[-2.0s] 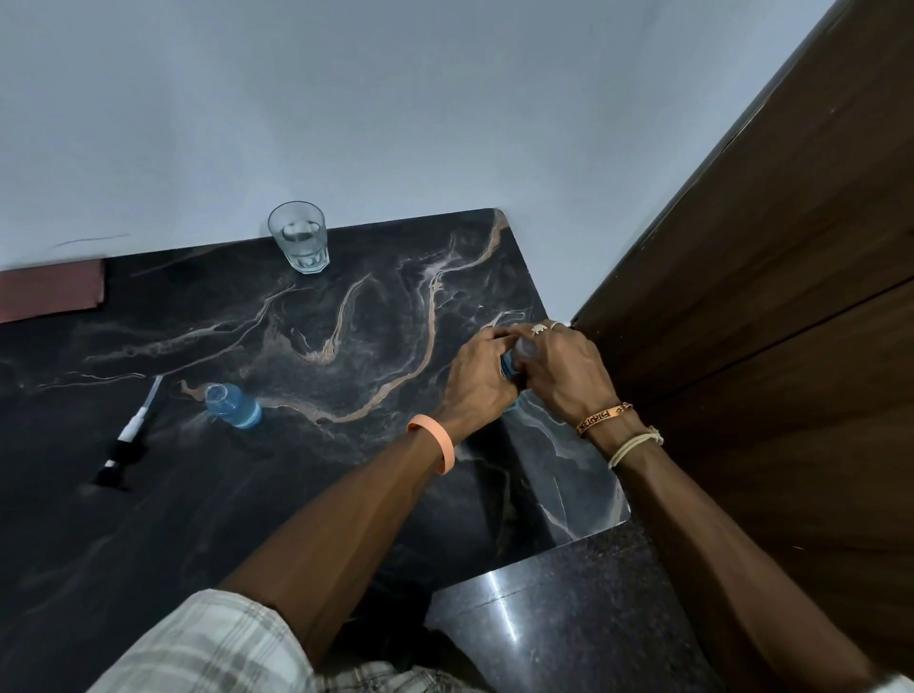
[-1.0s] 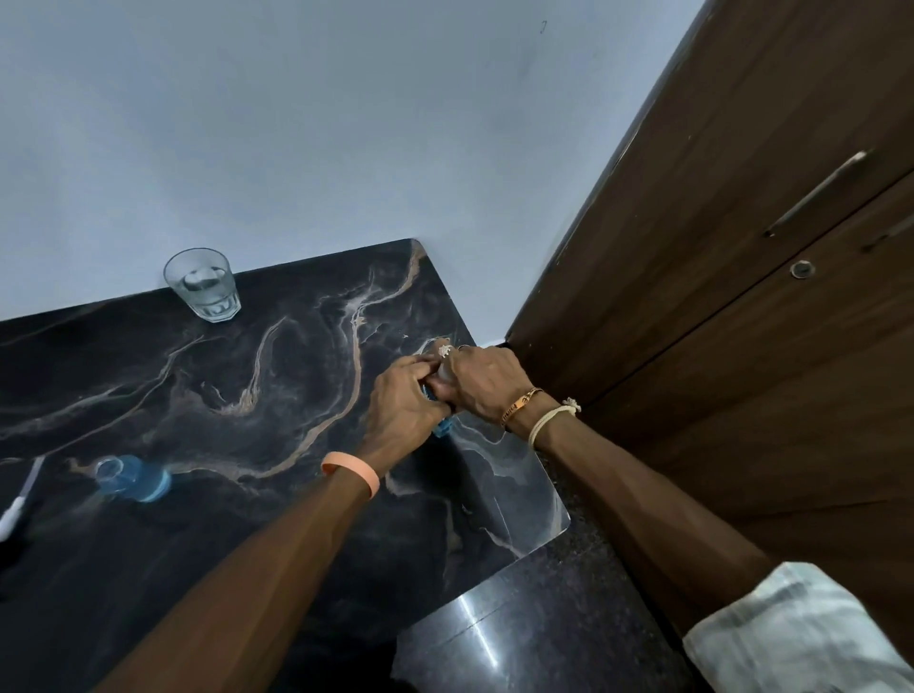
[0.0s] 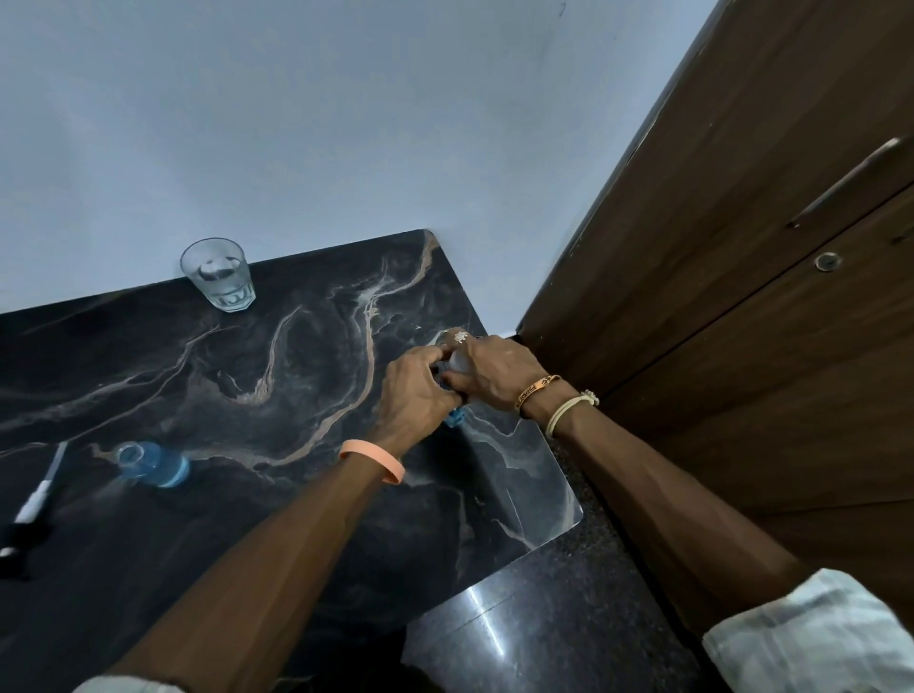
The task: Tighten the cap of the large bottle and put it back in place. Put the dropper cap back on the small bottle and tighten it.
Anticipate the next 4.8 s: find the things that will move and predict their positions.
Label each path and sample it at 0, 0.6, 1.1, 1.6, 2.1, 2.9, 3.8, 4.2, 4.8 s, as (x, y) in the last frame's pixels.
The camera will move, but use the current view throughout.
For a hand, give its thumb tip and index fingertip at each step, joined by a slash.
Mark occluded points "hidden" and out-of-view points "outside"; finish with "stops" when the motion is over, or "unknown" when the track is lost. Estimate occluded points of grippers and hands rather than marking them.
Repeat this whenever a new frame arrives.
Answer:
black pump dropper cap with white tube: (20, 533) (20, 533) (20, 533) (20, 533) (20, 533) (20, 533) (13, 546) outside (8, 382)
left hand: (473, 396)/(456, 361) (470, 397)/(454, 371) (467, 395)/(454, 355) (455, 435)/(446, 343) (441, 431)/(438, 344) (126, 427)/(116, 378) (12, 558)/(4, 542) outside outside
right hand: (442, 369)/(463, 357) (436, 363)/(460, 356) (439, 363)/(450, 354) (448, 360)/(464, 353) (426, 391)/(464, 323) (130, 406)/(152, 316) (24, 550)/outside outside (30, 382)/outside

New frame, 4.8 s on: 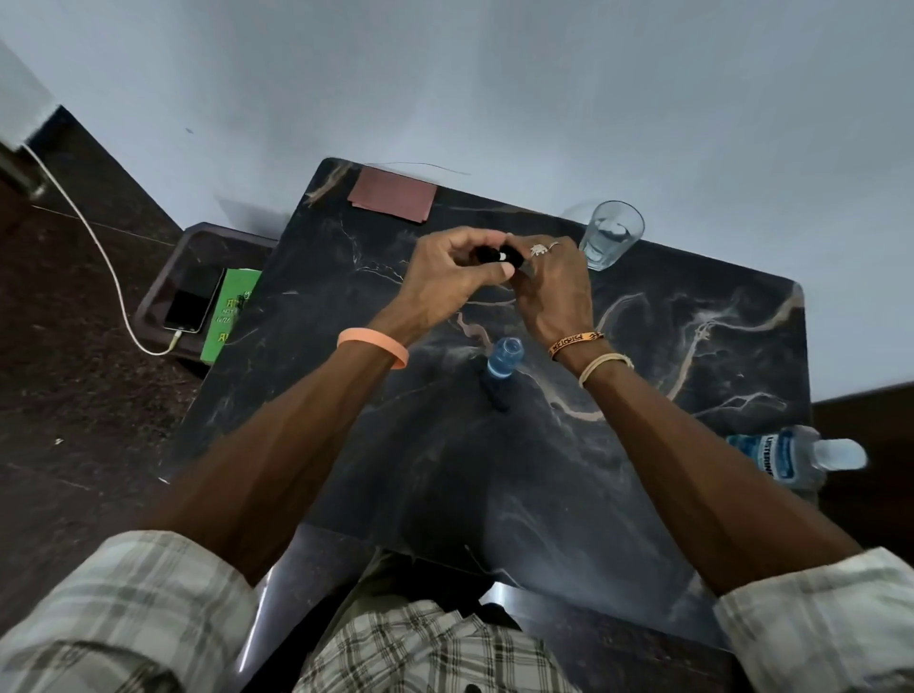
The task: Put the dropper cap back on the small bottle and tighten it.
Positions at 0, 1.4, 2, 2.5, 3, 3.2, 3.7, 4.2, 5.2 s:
black pump dropper cap with white tube: (501, 257) (539, 294) (532, 305) (533, 302) (529, 317) (523, 324) (514, 338) (517, 341) (509, 342)
left hand: (506, 277)/(505, 245) (574, 287)/(550, 267) (560, 308)/(541, 285) (561, 305)/(542, 283) (552, 325)/(535, 300) (548, 333)/(531, 310) (497, 351)/(506, 316) (528, 356)/(522, 345) (525, 363)/(518, 328)
right hand: (514, 265)/(505, 234) (527, 316)/(540, 321) (524, 327)/(526, 317) (522, 325)/(526, 320) (515, 342)/(525, 343) (512, 350)/(520, 348) (500, 372)/(518, 324) (503, 366)/(510, 360) (508, 365)/(503, 345)

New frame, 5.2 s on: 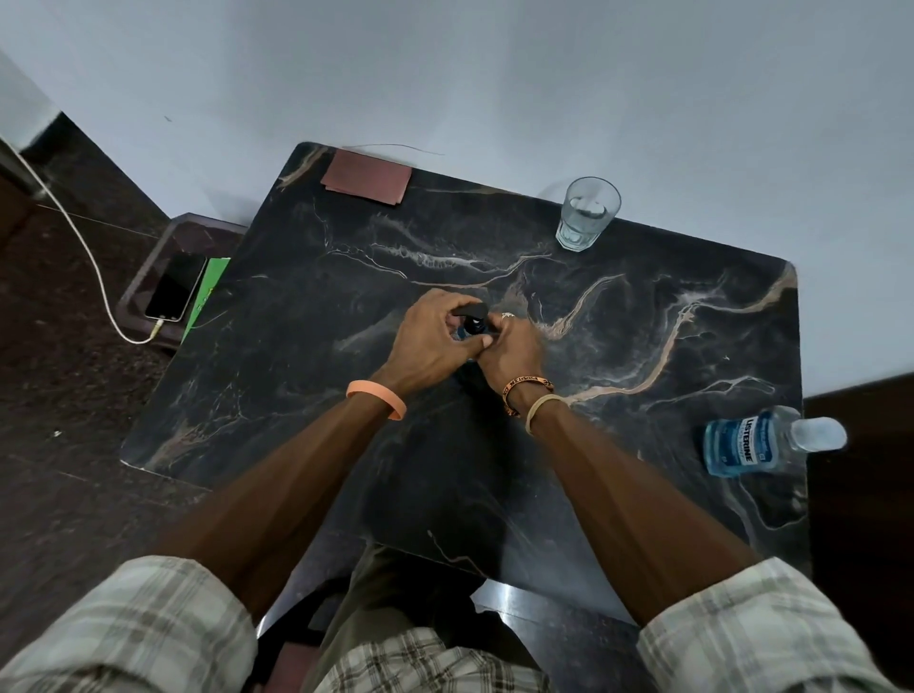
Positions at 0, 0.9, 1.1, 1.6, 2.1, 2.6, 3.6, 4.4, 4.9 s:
small blue bottle: (468, 336) (470, 353) stops
left hand: (488, 342)/(481, 306) (494, 339)/(471, 273) (494, 337)/(478, 278) (489, 334)/(482, 289) (486, 338)/(484, 291) (490, 337)/(486, 284) (491, 335)/(483, 276) (488, 333)/(484, 285) (489, 330)/(482, 284)
right hand: (475, 346)/(470, 325) (470, 349)/(475, 347) (466, 349)/(478, 349) (463, 347)/(478, 350) (464, 347)/(472, 341) (472, 345)/(476, 347) (468, 345)/(473, 336) (463, 347)/(473, 342) (466, 347)/(478, 347)

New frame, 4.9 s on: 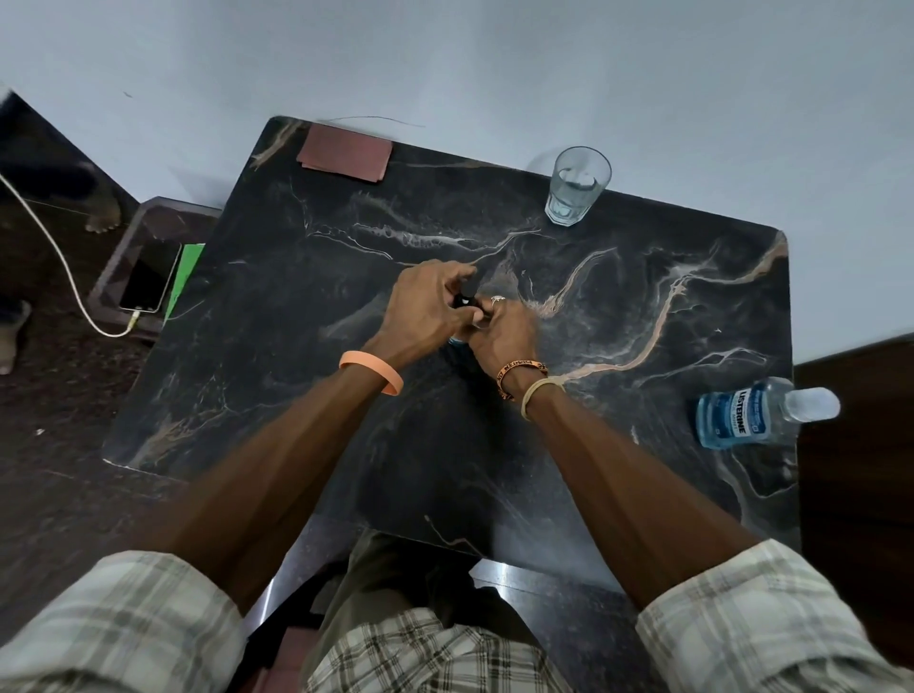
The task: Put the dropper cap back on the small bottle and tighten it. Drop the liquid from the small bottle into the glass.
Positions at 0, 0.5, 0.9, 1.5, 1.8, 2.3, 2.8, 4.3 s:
clear drinking glass: (577, 186) (577, 186) (577, 186) (577, 186) (577, 186) (577, 180) (635, 217) (595, 332)
left hand: (480, 311)/(471, 263) (476, 312)/(473, 267) (472, 319)/(469, 290) (430, 269)/(431, 219) (502, 209)/(496, 161) (556, 213)/(553, 184) (625, 250)/(613, 224) (504, 378)/(513, 355)
right hand: (456, 329)/(468, 329) (457, 327)/(463, 323) (455, 322)/(464, 314) (499, 311)/(529, 259) (579, 212)/(639, 182) (555, 202)/(591, 181) (606, 242)/(648, 214) (548, 385)/(558, 332)

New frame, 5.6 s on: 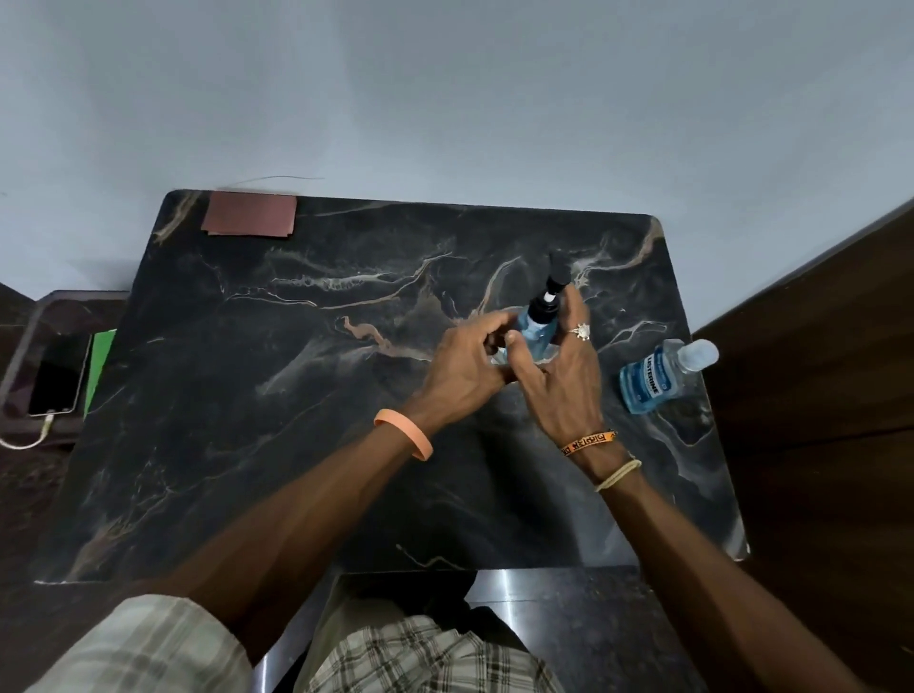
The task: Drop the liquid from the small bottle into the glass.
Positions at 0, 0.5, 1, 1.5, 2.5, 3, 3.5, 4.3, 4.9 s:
black pump dropper cap with white tube: (546, 303) (592, 331) (607, 336) (549, 347) (553, 346) (547, 349) (549, 347) (557, 335) (553, 351)
small blue bottle: (534, 336) (574, 364) (596, 372) (552, 377) (551, 376) (546, 377) (548, 375) (555, 365) (552, 377)
left hand: (536, 359)/(530, 320) (566, 387)/(561, 368) (546, 412)/(550, 352) (482, 318)/(502, 292) (483, 325)/(494, 304) (481, 324)/(495, 303) (479, 330)/(495, 311) (473, 331)/(491, 315) (473, 336)/(490, 322)

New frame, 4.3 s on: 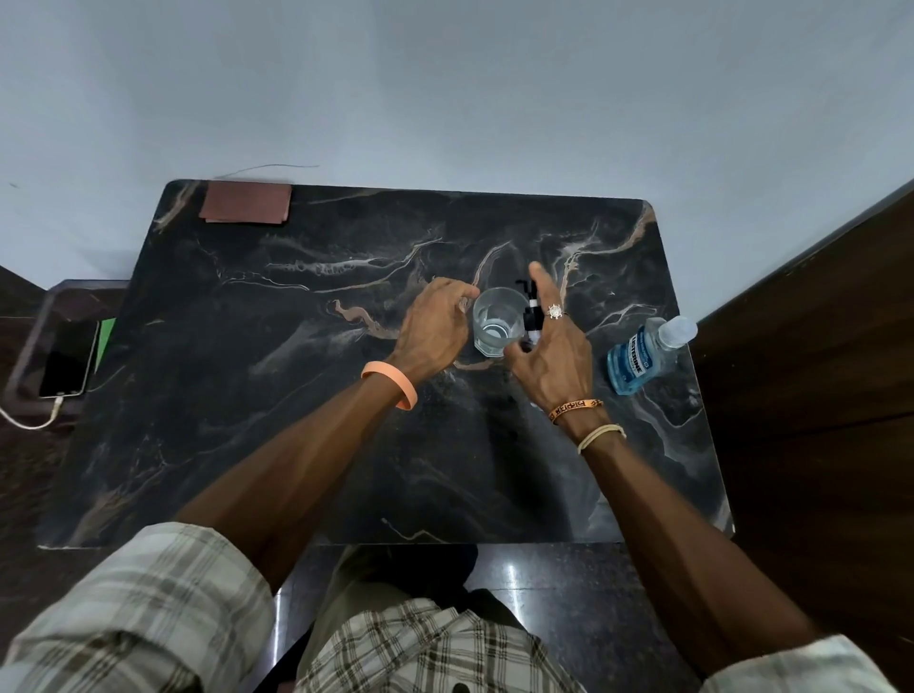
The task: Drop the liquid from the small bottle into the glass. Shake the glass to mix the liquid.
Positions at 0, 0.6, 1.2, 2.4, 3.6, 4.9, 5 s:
black pump dropper cap with white tube: (533, 310) (530, 326) (490, 308) (275, 333) stops
small blue bottle: (533, 340) (531, 353) (488, 340) (291, 352) stops
clear drinking glass: (498, 321) (497, 322) (482, 314) (482, 314) (500, 322) (491, 290) (487, 292)
left hand: (455, 309)/(474, 293) (455, 314)/(472, 301) (485, 399)/(482, 349) (293, 363)/(283, 345) (493, 355)/(474, 313) (492, 322)/(474, 277) (492, 326)/(474, 281)
right hand: (512, 338)/(540, 264) (504, 345)/(539, 280) (469, 334)/(511, 267) (276, 365)/(288, 325) (497, 356)/(541, 301) (477, 323)/(501, 276) (478, 330)/(500, 278)

